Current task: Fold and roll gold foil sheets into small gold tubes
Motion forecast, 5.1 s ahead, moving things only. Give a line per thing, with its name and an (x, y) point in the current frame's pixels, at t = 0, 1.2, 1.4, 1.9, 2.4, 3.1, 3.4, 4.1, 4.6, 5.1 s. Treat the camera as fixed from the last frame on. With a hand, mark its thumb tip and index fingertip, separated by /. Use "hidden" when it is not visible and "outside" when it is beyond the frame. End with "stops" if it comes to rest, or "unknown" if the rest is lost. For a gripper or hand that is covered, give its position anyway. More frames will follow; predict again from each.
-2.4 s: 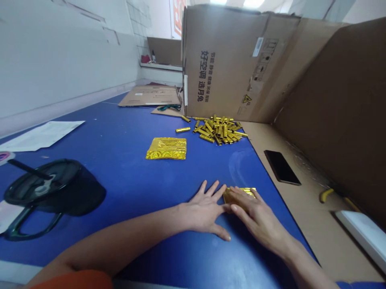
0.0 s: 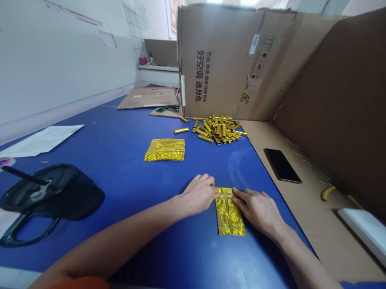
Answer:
small folded gold foil sheet: (229, 211) (228, 209) (227, 210) (226, 209) (223, 212) (227, 210) (227, 209) (226, 209) (225, 202) (224, 202)
left hand: (218, 194)/(216, 194) (221, 200)/(225, 194) (220, 201)/(223, 196) (218, 201)/(222, 192) (218, 202)/(221, 192) (216, 211)/(219, 192) (218, 211)/(219, 193) (216, 211)/(218, 192) (216, 210)/(216, 189) (215, 215)/(217, 203)
right hand: (237, 198)/(233, 191) (238, 192)/(232, 187) (226, 203)/(218, 192) (234, 199)/(229, 197) (222, 206)/(217, 190) (227, 206)/(221, 193) (230, 205)/(226, 192) (233, 203)/(227, 194) (229, 206)/(224, 186) (229, 207)/(223, 186)

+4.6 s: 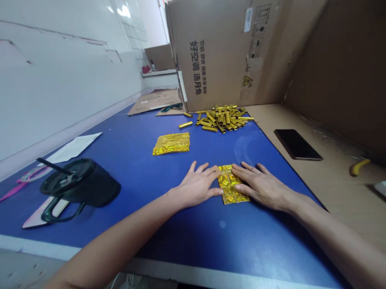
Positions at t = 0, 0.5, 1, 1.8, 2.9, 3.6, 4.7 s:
small folded gold foil sheet: (232, 185) (231, 185) (224, 180) (221, 180) (223, 175) (223, 177) (229, 185)
left hand: (223, 192)/(222, 173) (222, 198)/(224, 186) (225, 204)/(223, 177) (216, 206)/(220, 180) (219, 178)/(218, 180) (221, 182)/(212, 186) (227, 197)/(228, 194)
right hand: (236, 187)/(230, 170) (236, 188)/(230, 171) (237, 197)/(230, 170) (237, 194)/(229, 185) (234, 179)/(237, 189) (235, 178)/(242, 189) (237, 178)/(245, 185)

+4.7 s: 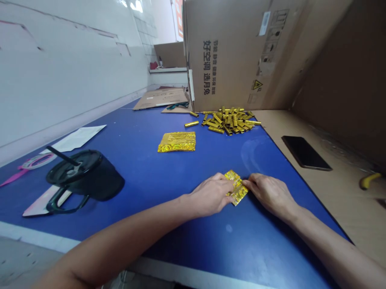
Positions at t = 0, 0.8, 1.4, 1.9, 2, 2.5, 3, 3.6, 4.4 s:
left hand: (234, 200)/(235, 198) (235, 204)/(242, 196) (238, 206)/(241, 196) (239, 215)/(244, 198) (240, 217)/(245, 199) (232, 233)/(242, 203) (238, 233)/(244, 203) (241, 235)/(242, 200) (241, 233)/(240, 199)

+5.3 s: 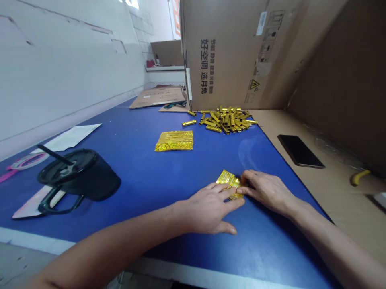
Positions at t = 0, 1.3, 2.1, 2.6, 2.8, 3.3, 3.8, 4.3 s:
left hand: (238, 235)/(245, 201) (239, 239)/(245, 204) (239, 224)/(241, 192) (219, 226)/(224, 186) (226, 226)/(229, 189) (229, 241)/(233, 199) (235, 244)/(236, 199) (235, 245)/(235, 198)
right hand: (239, 187)/(245, 186) (241, 181)/(249, 174) (237, 188)/(227, 175) (235, 189)/(228, 175) (235, 190)/(228, 175) (237, 182)/(232, 169) (237, 177)/(235, 168) (242, 175)/(244, 163)

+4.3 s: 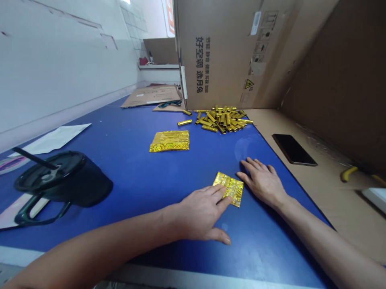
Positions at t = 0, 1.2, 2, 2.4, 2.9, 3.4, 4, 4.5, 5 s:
left hand: (234, 247)/(233, 199) (234, 249)/(232, 199) (218, 219)/(217, 199) (227, 238)/(224, 200) (240, 256)/(237, 201) (244, 264)/(237, 207) stops

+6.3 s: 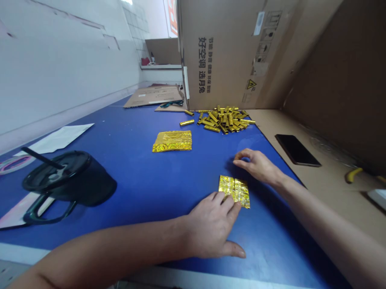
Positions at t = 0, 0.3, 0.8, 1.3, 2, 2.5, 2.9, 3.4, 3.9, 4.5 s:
right hand: (234, 162)/(233, 162) (244, 182)/(243, 182) (243, 180)/(244, 183) (240, 178)/(242, 166) (235, 176)/(241, 162) (235, 177)/(240, 162) unknown

